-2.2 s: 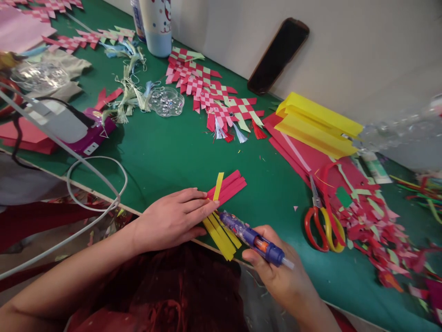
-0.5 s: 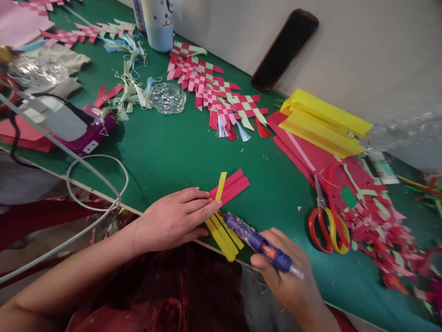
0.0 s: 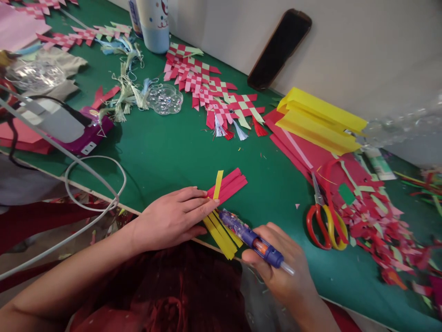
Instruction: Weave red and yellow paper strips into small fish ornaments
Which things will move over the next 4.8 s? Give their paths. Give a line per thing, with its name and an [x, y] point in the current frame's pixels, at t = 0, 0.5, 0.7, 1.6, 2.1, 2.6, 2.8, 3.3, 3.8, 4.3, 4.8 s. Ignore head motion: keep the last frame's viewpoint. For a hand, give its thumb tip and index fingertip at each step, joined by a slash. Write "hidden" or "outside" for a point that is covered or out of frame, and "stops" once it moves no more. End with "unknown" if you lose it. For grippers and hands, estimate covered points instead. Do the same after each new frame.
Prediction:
blue hot glue gun: [253, 240] [256, 242] [256, 241] [256, 243] [257, 244] [254, 243] [257, 242] [256, 240] [251, 237] [303, 218] [285, 219]
right hand: [246, 258]/[254, 248] [247, 256]/[260, 254] [248, 251]/[261, 255] [247, 255]/[261, 258] [249, 257]/[264, 259] [246, 248]/[259, 254] [247, 248]/[261, 255] [246, 247]/[260, 253] [242, 248]/[257, 250] [283, 228]/[297, 215] [287, 241]/[294, 215]

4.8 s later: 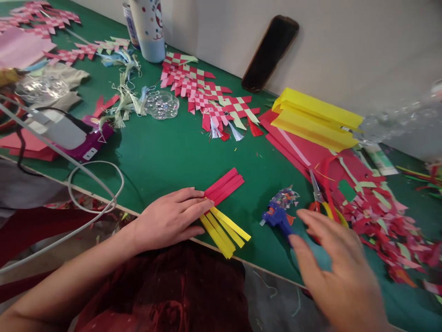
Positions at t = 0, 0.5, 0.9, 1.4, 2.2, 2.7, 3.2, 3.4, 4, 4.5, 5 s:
left hand: [203, 228]/[212, 206] [204, 230]/[211, 210] [205, 229]/[213, 209] [204, 226]/[213, 208] [204, 228]/[214, 211] [202, 227]/[213, 209] [201, 228]/[213, 209] [203, 228]/[214, 210] [203, 230]/[214, 208] [199, 225]/[209, 212] [197, 223]/[210, 217]
right hand: [284, 237]/[288, 211] [229, 224]/[212, 220] [230, 223]/[211, 221] [232, 223]/[212, 220] [235, 220]/[217, 218] [237, 222]/[219, 219] [238, 234]/[221, 222] [238, 235]/[221, 221] [245, 235]/[229, 221] [224, 232]/[216, 223] [223, 238]/[217, 220]

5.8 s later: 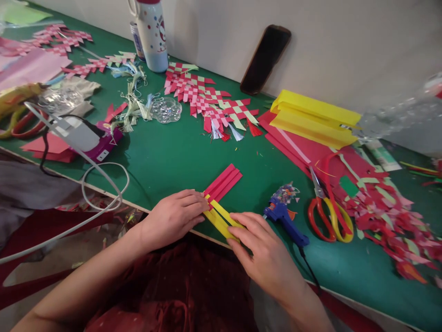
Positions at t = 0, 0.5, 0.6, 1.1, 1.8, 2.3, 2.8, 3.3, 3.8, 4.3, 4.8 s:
blue hot glue gun: [282, 213] [282, 213] [282, 213] [282, 213] [282, 213] [282, 213] [282, 212] [281, 204] [281, 204] [282, 211] [326, 227]
right hand: [232, 238]/[227, 234] [232, 232]/[227, 232] [231, 232]/[227, 232] [232, 236]/[228, 233] [236, 232]/[227, 232] [237, 226]/[229, 220] [279, 221]/[288, 199] [249, 236]/[246, 225] [242, 216]/[234, 213] [276, 217]/[290, 197] [309, 236]/[300, 218]

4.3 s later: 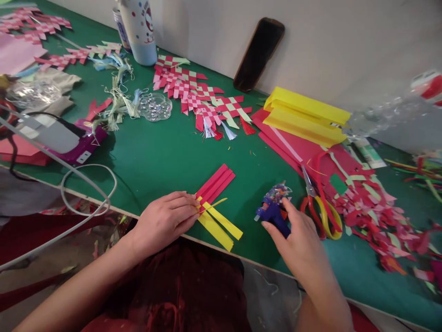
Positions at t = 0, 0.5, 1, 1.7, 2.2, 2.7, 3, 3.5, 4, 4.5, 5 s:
blue hot glue gun: [275, 211] [317, 228] [238, 239] [236, 234] [236, 238] [263, 221] [276, 213] stops
left hand: [199, 215]/[200, 216] [197, 211]/[199, 216] [197, 212]/[199, 216] [196, 213]/[201, 213] [197, 213]/[201, 216] [196, 221]/[203, 212] [193, 217]/[203, 204] [191, 212]/[202, 203] [193, 219]/[202, 213] [197, 241]/[202, 214] [190, 244]/[200, 218]
right hand: [268, 218]/[282, 197] [301, 238]/[293, 219] [237, 254]/[239, 227] [235, 248]/[239, 231] [234, 251]/[238, 233] unknown

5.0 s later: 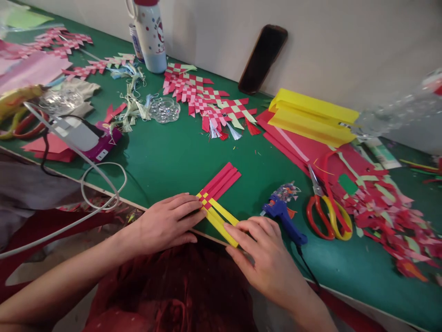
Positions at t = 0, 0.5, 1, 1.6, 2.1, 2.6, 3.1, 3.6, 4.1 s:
blue hot glue gun: [281, 211] [281, 211] [281, 211] [281, 211] [281, 211] [281, 211] [281, 211] [303, 204] [260, 208]
left hand: [196, 237]/[206, 213] [197, 229]/[207, 213] [207, 238]/[212, 208] [201, 219]/[210, 206] [210, 202]/[207, 203] [207, 199]/[210, 190] [207, 199]/[211, 195] [207, 200]/[212, 194] [204, 198]/[210, 194]
right hand: [231, 242]/[224, 227] [233, 238]/[227, 224] [251, 231]/[242, 218] [260, 230]/[252, 218] [238, 197]/[232, 186] [234, 198]/[231, 200] [275, 210]/[276, 198] [297, 215]/[313, 193] [257, 220]/[258, 200]

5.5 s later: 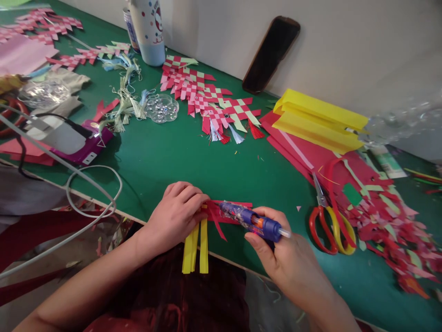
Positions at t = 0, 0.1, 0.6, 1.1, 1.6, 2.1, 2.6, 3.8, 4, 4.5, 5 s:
blue hot glue gun: [252, 219] [252, 221] [307, 221] [304, 229] stops
left hand: [204, 209]/[207, 202] [204, 210]/[208, 199] [205, 211]/[208, 206] [202, 213]/[209, 205] [204, 213]/[208, 203] [199, 230]/[208, 222] [206, 232]/[209, 222] [205, 230]/[208, 222] [206, 231]/[207, 221] [204, 232]/[205, 222] [203, 231]/[204, 223]
right hand: [249, 228]/[252, 212] [250, 229]/[252, 210] [292, 227]/[309, 203] [258, 232]/[254, 210] [225, 218]/[223, 202] [229, 218]/[225, 203] [253, 222]/[253, 210] [267, 223]/[267, 217] [257, 226]/[255, 220] [248, 232]/[243, 226] [261, 232]/[253, 225]

